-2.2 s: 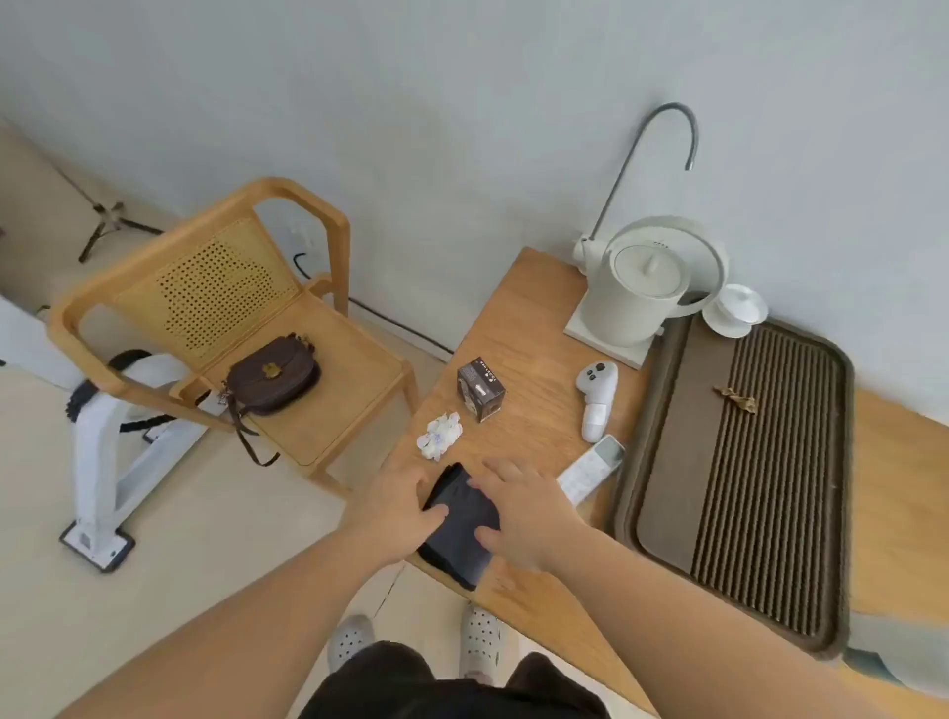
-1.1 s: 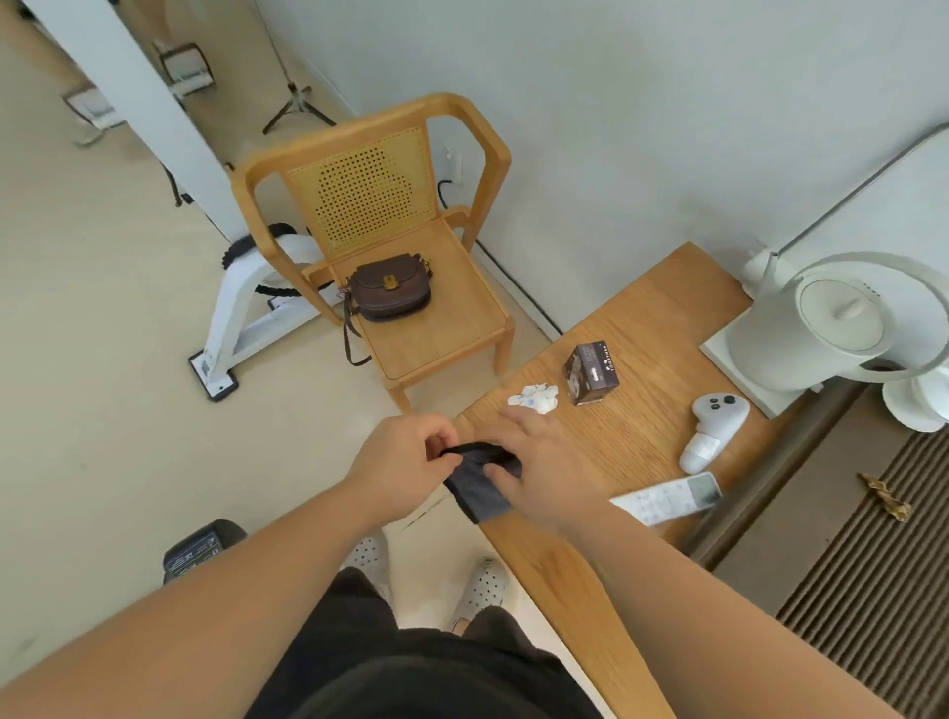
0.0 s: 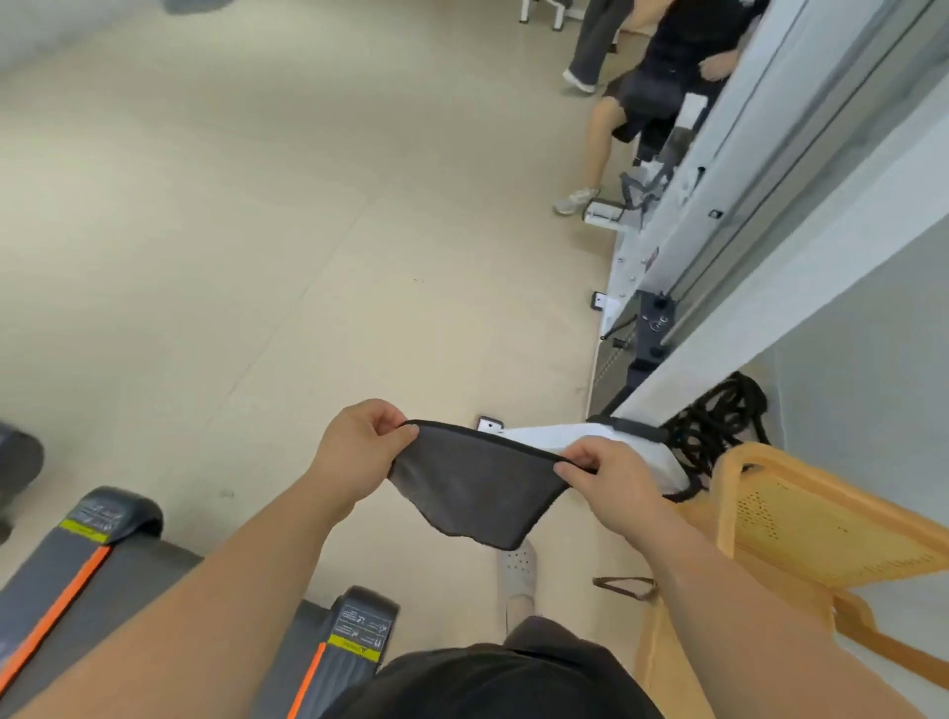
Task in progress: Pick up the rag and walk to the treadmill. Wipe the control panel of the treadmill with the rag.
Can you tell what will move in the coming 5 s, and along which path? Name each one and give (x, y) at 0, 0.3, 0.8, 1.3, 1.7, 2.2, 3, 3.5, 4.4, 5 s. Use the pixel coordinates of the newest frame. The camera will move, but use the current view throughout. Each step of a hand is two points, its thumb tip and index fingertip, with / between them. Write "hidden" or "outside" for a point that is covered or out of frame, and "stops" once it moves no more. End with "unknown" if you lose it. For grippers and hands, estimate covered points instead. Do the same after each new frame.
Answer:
dark gray rag: (477, 480) (440, 362) (293, 297) outside outside outside hidden hidden hidden hidden
left hand: (410, 428)/(404, 438) (374, 358)/(373, 364) (218, 322)/(216, 328) outside outside outside unknown
right hand: (558, 469)/(561, 472) (509, 364)/(507, 364) (343, 259)/(340, 257) (32, 265)/(21, 264) outside outside unknown

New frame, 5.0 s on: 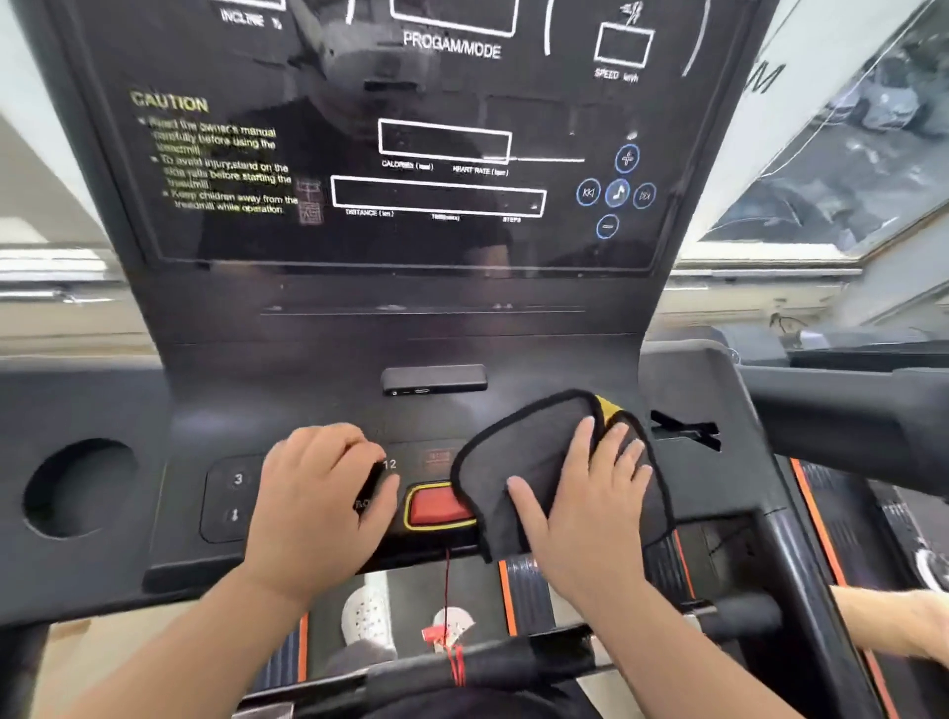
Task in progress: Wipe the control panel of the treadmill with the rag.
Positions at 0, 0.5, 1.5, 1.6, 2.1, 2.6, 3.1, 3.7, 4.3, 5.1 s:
dark gray rag: (556, 474) (576, 449) (635, 456) (623, 444) (620, 460) (595, 468) (572, 455) (580, 455) (580, 467) (633, 445)
left hand: (387, 473)/(374, 465) (387, 463)/(358, 445) (378, 471)/(352, 441) stops
right hand: (521, 468)/(588, 440) (496, 451)/(520, 382) (577, 473)/(576, 410) (557, 433)/(575, 367) (556, 532)/(546, 428) (534, 511)/(505, 451) (487, 495)/(487, 402) (503, 487)/(494, 410) (515, 524)/(489, 447) (572, 442)/(573, 378)

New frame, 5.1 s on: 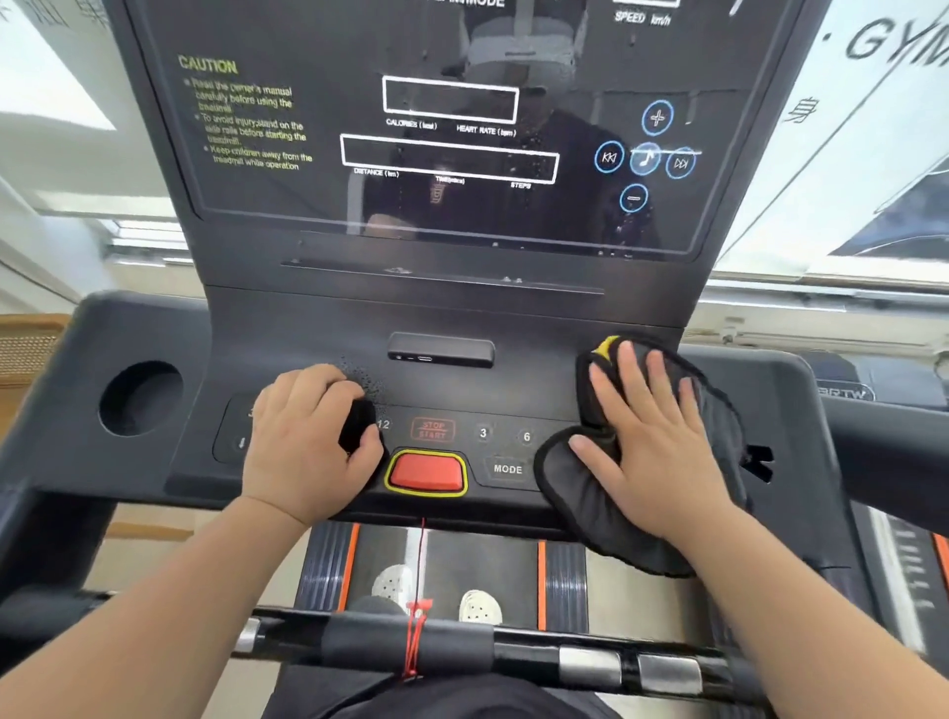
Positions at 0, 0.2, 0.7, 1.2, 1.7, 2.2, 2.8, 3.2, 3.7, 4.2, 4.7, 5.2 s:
dark gray rag: (648, 452) (580, 461) (572, 460) (568, 470) (351, 451) (278, 433) (298, 418) (340, 438) (303, 453) (261, 433) (296, 415) (258, 419)
left hand: (368, 425)/(351, 404) (370, 426)/(355, 403) (342, 451)/(341, 411) (208, 438)/(205, 380) (176, 420)/(181, 366) (137, 388)/(165, 359) (124, 378)/(159, 361) (118, 379)/(153, 352) (116, 378)/(154, 354) (110, 372)/(153, 352) (120, 382)/(160, 355) (118, 382)/(160, 360)
right hand: (575, 436)/(595, 371) (485, 465)/(513, 395) (492, 420)/(559, 378) (494, 430)/(567, 388) (256, 469)/(292, 398) (160, 454)/(211, 382) (196, 415)/(267, 345) (254, 453)/(320, 374) (210, 526)/(233, 438) (147, 481)/(190, 388) (187, 411)/(279, 330) (195, 424)/(298, 355)

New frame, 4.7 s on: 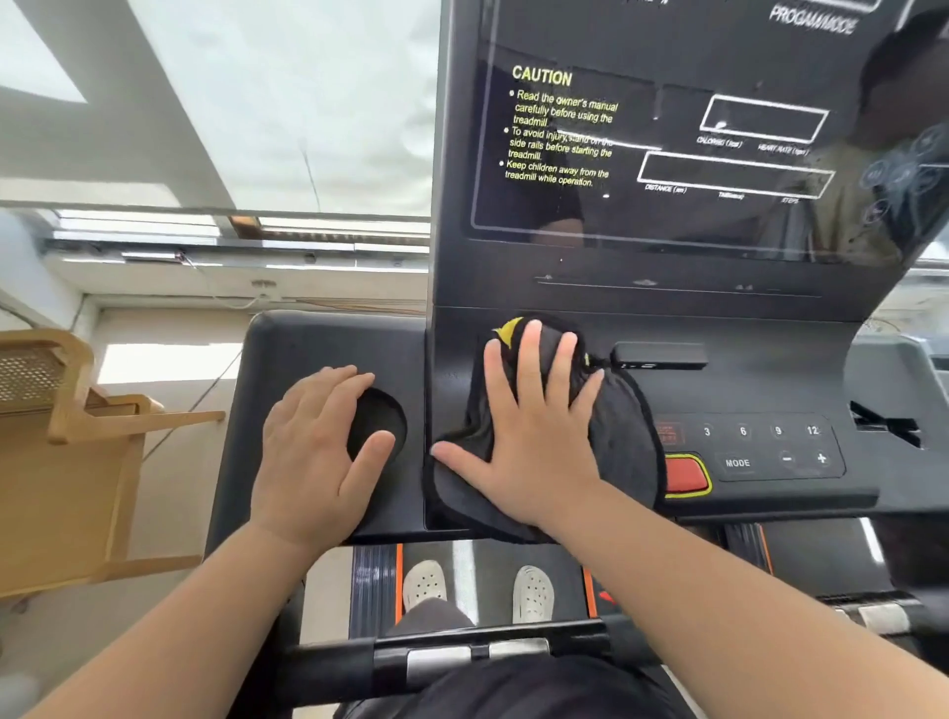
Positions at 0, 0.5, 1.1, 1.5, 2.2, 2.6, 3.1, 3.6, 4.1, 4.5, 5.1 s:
dark gray rag: (552, 434) (527, 443) (590, 445) (494, 448) (489, 467) (546, 431) (575, 450) (516, 477) (470, 418) (500, 317) (598, 240)
left hand: (379, 418)/(369, 382) (375, 418)/(370, 388) (368, 417)/(369, 392) (374, 413)/(367, 388) (375, 413)/(371, 388) (372, 413)/(368, 388) (373, 413)/(369, 388) (361, 406)/(366, 382) (346, 372)/(357, 349) (409, 295)/(407, 256) (450, 89)/(452, 80)
right hand: (435, 441)/(495, 347) (475, 456)/(536, 372) (529, 476)/(525, 400) (422, 502)/(415, 412) (434, 532)/(424, 444) (470, 438)/(515, 355) (520, 478)/(526, 396) (479, 543)/(445, 466) (408, 439)/(397, 347) (474, 328)/(502, 227) (546, 223)/(638, 160)

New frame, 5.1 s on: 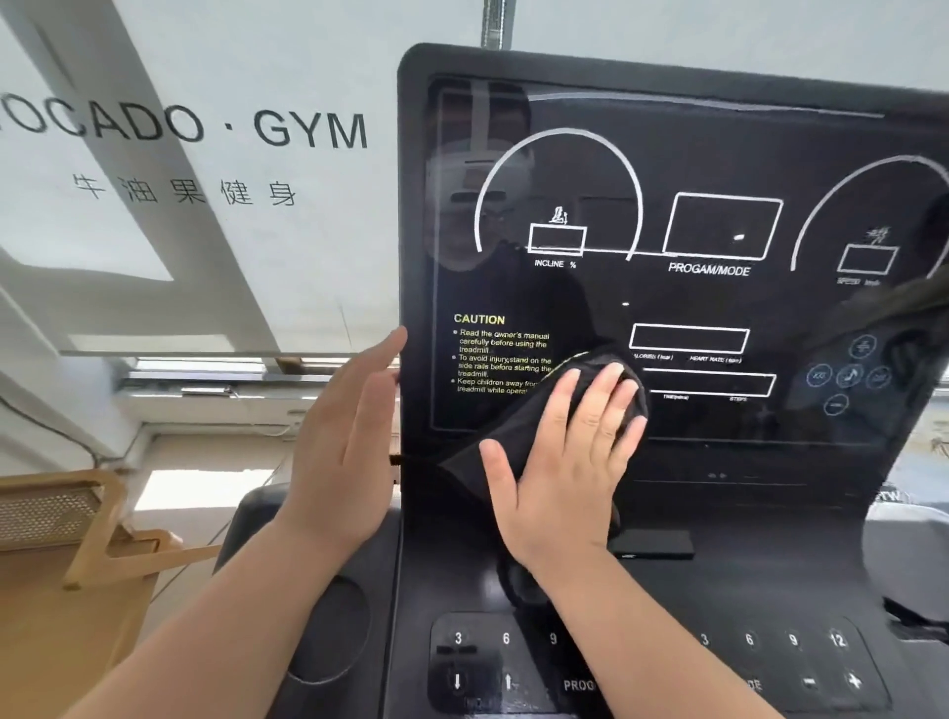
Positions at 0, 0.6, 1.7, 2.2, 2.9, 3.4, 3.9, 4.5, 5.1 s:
dark gray rag: (546, 442) (547, 341) (519, 394) (533, 166) (541, 340) (519, 328) (572, 322) (557, 397) (693, 274)
left hand: (371, 368)/(402, 327) (333, 373)/(385, 322) (317, 345)/(401, 304) (313, 344)/(401, 306) (365, 369)/(399, 320) (379, 392)/(400, 322) (416, 410)/(414, 323) (450, 432)/(398, 357) (598, 552)/(545, 474)
right hand: (495, 428)/(579, 368) (472, 361)/(503, 261) (478, 447)/(435, 371) (480, 231)/(441, 108) (487, 390)/(449, 303) (458, 371)/(432, 274) (509, 351)/(496, 264) (509, 430)/(494, 348) (630, 319)/(619, 218)

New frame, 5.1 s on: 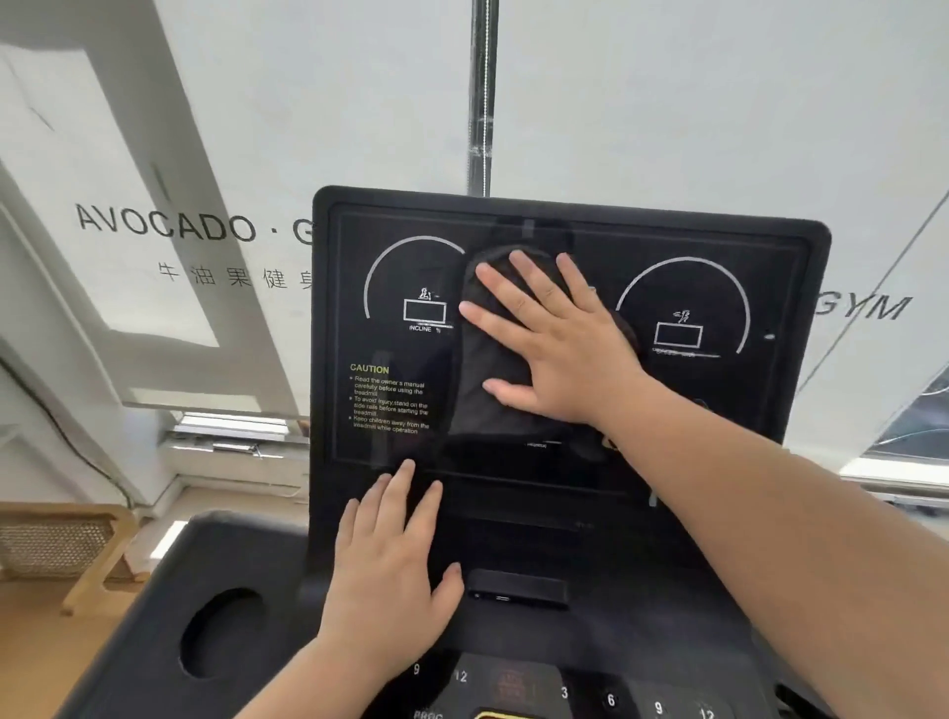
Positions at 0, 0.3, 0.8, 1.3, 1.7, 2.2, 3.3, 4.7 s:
dark gray rag: (537, 341) (541, 337) (609, 521) (502, 518) (615, 515) (572, 326) (588, 431) (580, 316)
left hand: (452, 578)/(428, 508) (452, 558)/(418, 483) (448, 580)/(420, 515) (432, 593)/(409, 510) (449, 562)/(433, 487) (456, 533)/(435, 460) (503, 504)/(478, 439) (511, 523)/(492, 497)
right hand: (490, 374)/(473, 297) (488, 375)/(484, 288) (596, 549)/(560, 499) (468, 547)/(442, 489) (567, 536)/(560, 458) (499, 341)/(529, 253) (536, 452)/(519, 378) (512, 321)/(533, 242)

